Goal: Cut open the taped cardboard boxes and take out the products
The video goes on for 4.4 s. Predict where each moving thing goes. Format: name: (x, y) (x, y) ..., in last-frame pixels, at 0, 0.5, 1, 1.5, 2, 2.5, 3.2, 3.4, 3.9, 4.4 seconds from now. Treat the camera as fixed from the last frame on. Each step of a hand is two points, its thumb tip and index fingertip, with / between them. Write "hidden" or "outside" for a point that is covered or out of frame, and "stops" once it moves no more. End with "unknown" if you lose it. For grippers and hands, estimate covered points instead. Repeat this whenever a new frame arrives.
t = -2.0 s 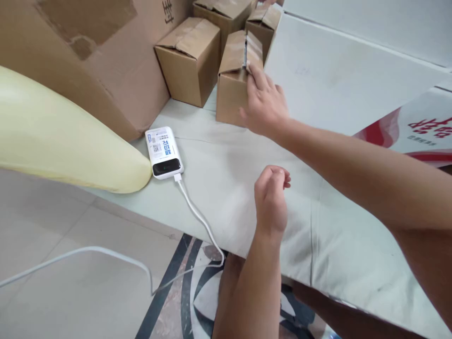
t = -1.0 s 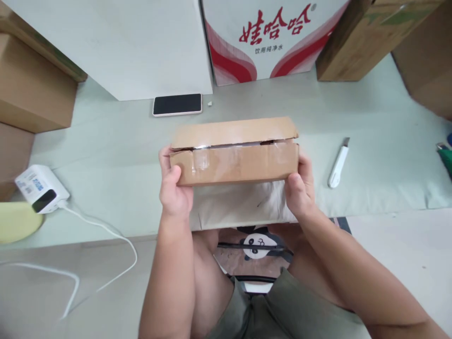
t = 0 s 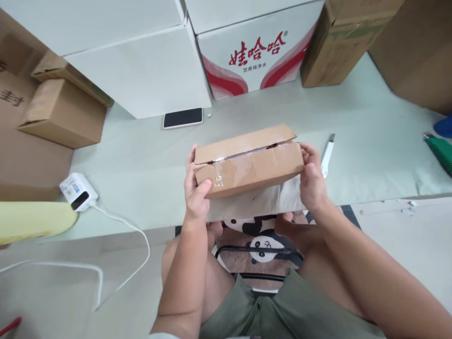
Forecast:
narrow brown cardboard box: (249, 161) (257, 168) (235, 178) (232, 186) (234, 185) (222, 177) stops
white utility knife: (328, 156) (317, 151) (298, 146) (324, 154) (286, 200) (236, 197) (243, 197) (248, 197) stops
right hand: (304, 162)/(294, 147) (310, 166)/(315, 151) (296, 155)/(300, 144) (330, 157)/(323, 144) (294, 214)/(288, 215) (244, 203)/(219, 201) (245, 199)/(229, 195) (248, 197)/(230, 193) (256, 194)/(236, 197) (258, 193)/(238, 194)

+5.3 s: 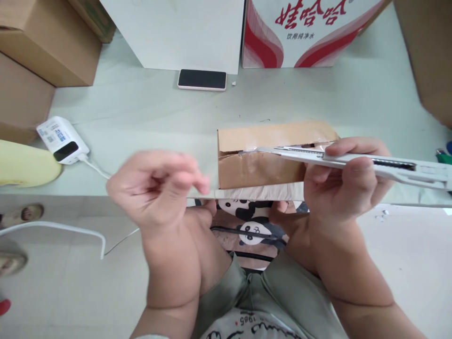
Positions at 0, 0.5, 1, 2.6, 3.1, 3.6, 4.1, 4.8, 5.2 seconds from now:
narrow brown cardboard box: (274, 155) (271, 157) (274, 154) (281, 157) (285, 163) (283, 170) (289, 174) (284, 179) (292, 186)
white utility knife: (353, 163) (339, 158) (337, 186) hidden hidden (344, 143) stops
white NutriMotion meal box: hidden hidden hidden (277, 150) (277, 150) (277, 150) (277, 150) (277, 150) (282, 182)
left hand: (188, 171)/(195, 167) (246, 166)/(225, 124) (243, 163)/(224, 125) (229, 162)/(216, 128) (245, 168)/(246, 161) (204, 148)/(220, 170) (232, 163)/(220, 165) (239, 199)/(243, 175) (241, 197)/(253, 161)
right hand: (357, 155)/(326, 158) (342, 162)/(324, 145) (306, 184)/(298, 181) unknown

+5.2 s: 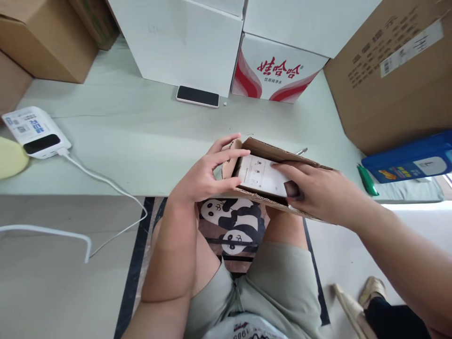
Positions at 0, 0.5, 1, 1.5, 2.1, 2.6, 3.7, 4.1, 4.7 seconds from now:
narrow brown cardboard box: (275, 177) (255, 163) (257, 138) (253, 135) stops
white NutriMotion meal box: (267, 178) (307, 137) (330, 172) (352, 204) (320, 194) (385, 19) (323, 112) (318, 85) (318, 85)
left hand: (241, 181)/(250, 154) (223, 149)/(226, 145) (231, 144)/(225, 134) (264, 167)/(251, 168) (314, 229)/(282, 194) (365, 35)/(319, 62) (197, 167)/(189, 154) unknown
right hand: (288, 193)/(272, 167) (326, 180)/(347, 138) unknown

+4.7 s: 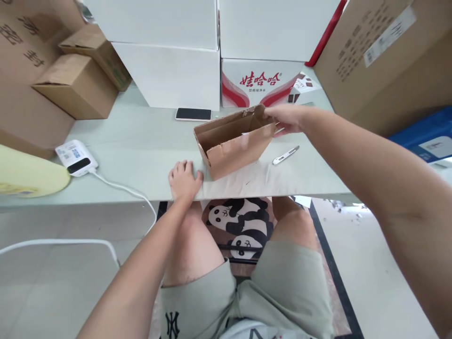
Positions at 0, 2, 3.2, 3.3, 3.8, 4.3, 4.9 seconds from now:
narrow brown cardboard box: (235, 143) (304, 85) (304, 91) stops
brown cardboard box with tape patches: (78, 87) (78, 87) (78, 87) (78, 87) (82, 88) (99, 98) (165, 131)
left hand: (197, 172)/(193, 164) (194, 172)/(190, 164) (121, 113)/(117, 106) (101, 102)/(85, 93) (89, 100)/(46, 77) (112, 107)/(65, 92) (177, 152)/(158, 142)
right hand: (261, 118)/(261, 122) (325, 73)/(304, 89) (198, 187)/(200, 181) (198, 187)/(199, 181) (198, 187)/(198, 181) (199, 188)/(199, 183) (203, 182)/(202, 178)

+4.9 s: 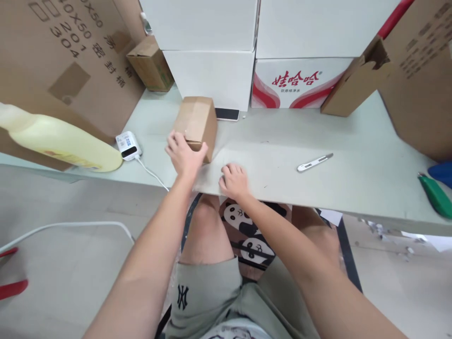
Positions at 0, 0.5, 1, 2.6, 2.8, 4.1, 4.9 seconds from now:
white utility knife: (314, 162) (314, 162) (318, 166) hidden (307, 160) (332, 161) (325, 164)
brown cardboard box with tape patches: (195, 127) (257, 138) (269, 149) (286, 165) (286, 166) (283, 168) (283, 168)
left hand: (203, 147)/(188, 137) (247, 162)/(237, 141) (252, 177)/(242, 154) (255, 172)/(254, 159) (254, 174)/(254, 160) stops
right hand: (222, 178)/(222, 174) (286, 171)/(284, 166) (304, 170)/(307, 172) unknown

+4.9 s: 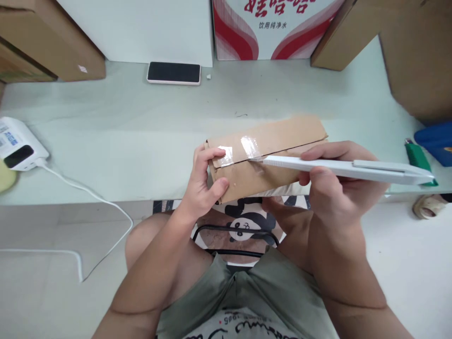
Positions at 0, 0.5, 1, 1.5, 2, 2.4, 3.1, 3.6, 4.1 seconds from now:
white utility knife: (343, 169) (342, 169) (350, 169) (410, 134) (330, 132) (306, 132) stops
brown cardboard box with tape patches: (267, 156) (266, 156) (267, 155) (273, 157) (271, 158) (276, 172) (264, 169) (290, 185) (275, 179)
left hand: (227, 184)/(223, 155) (227, 184)/(223, 155) (229, 184)/(226, 156) (221, 186)/(214, 148) (217, 171)/(225, 165) (219, 191)/(240, 183) (170, 174)/(191, 178) (297, 188)/(299, 185) (267, 171)/(266, 177)
right hand: (304, 166)/(297, 163) (300, 171)/(295, 163) (308, 171)/(301, 164) outside/(409, 140) (293, 150)/(296, 146) (350, 151)/(316, 156) (361, 181)/(313, 176) (354, 195)/(303, 171) (280, 210)/(316, 136)

